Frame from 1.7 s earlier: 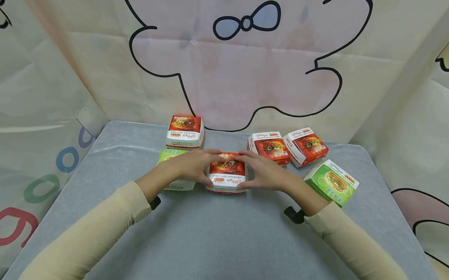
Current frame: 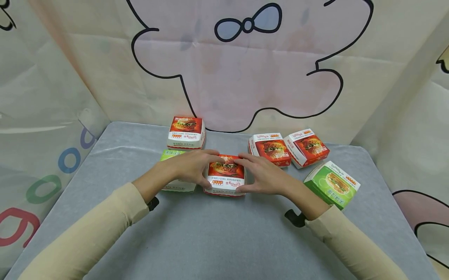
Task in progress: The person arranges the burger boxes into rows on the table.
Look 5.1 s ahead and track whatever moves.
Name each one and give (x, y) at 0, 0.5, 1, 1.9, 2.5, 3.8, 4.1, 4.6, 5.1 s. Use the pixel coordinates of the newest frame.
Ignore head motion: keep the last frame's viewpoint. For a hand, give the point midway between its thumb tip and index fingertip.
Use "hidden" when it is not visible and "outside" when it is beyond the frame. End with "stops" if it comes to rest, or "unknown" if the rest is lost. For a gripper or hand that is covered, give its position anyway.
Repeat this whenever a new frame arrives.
red and white burger box: (270, 150) (270, 150) (268, 151) (263, 149) (257, 146) (251, 141) stops
left hand: (222, 176) (223, 174) (225, 163) (235, 141) (239, 140) (246, 150) (244, 149) stops
right hand: (237, 176) (241, 172) (263, 153) (260, 152) (258, 148) (255, 143) (262, 135) (266, 137) (265, 140)

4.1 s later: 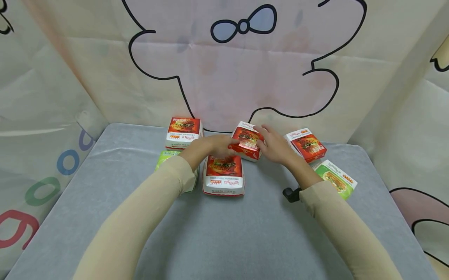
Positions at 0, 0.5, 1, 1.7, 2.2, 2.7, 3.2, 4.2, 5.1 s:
right hand: (259, 135) (263, 137) (262, 140) (263, 145) (258, 141) (258, 143) (257, 143) (256, 142) (260, 129)

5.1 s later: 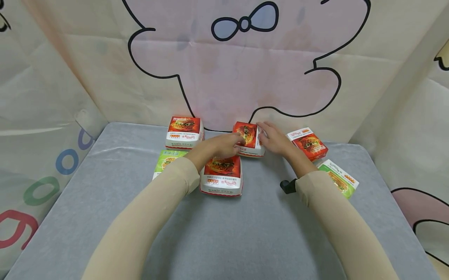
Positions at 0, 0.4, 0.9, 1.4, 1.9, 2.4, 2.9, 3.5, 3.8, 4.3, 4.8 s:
red and white burger box: (248, 139) (249, 140) (250, 141) (250, 141) (250, 142) (251, 141) (250, 141) (245, 140) (244, 139) (241, 138) (237, 138)
left hand: (246, 147) (247, 147) (247, 145) (248, 148) (249, 149) (249, 149) (249, 147) (244, 146) (241, 147) (236, 148) (231, 148)
right hand: (261, 129) (262, 131) (263, 134) (264, 136) (263, 136) (265, 140) (263, 142) (259, 141) (257, 141) (253, 140) (249, 140)

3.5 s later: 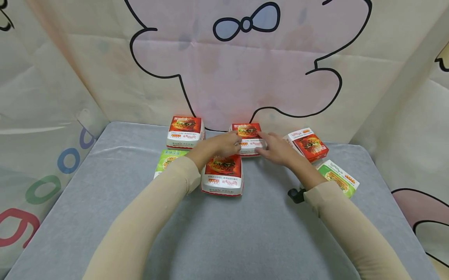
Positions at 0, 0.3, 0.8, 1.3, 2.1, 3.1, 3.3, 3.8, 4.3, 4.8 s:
red and white burger box: (246, 140) (245, 139) (242, 138) (238, 138) (229, 136) stops
left hand: (245, 146) (242, 147) (237, 148) (232, 148) (223, 146) (225, 141) (239, 134) (271, 149) (290, 172) (292, 182)
right hand: (260, 141) (258, 141) (254, 140) (249, 140) (241, 140) (250, 137) (262, 135) (305, 145) (334, 159) (336, 167)

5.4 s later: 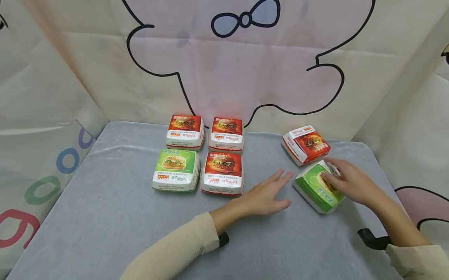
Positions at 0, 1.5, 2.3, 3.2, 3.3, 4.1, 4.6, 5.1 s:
green and white burger box: (321, 187) (301, 190) (302, 187) (300, 186) stops
left hand: (297, 187) (297, 195) (297, 199) (296, 190) (296, 189) (296, 189) (296, 191) (294, 192)
right hand: (328, 167) (303, 172) (318, 175) (308, 173) (306, 173) (302, 172) (306, 174) (310, 182)

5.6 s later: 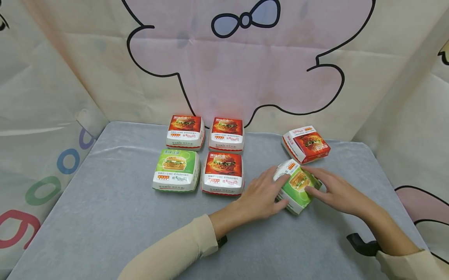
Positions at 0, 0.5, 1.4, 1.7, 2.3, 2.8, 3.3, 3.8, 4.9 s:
green and white burger box: (296, 187) (295, 187) (293, 185) (294, 184) (297, 184) (296, 184) (295, 184) (293, 182) (284, 181)

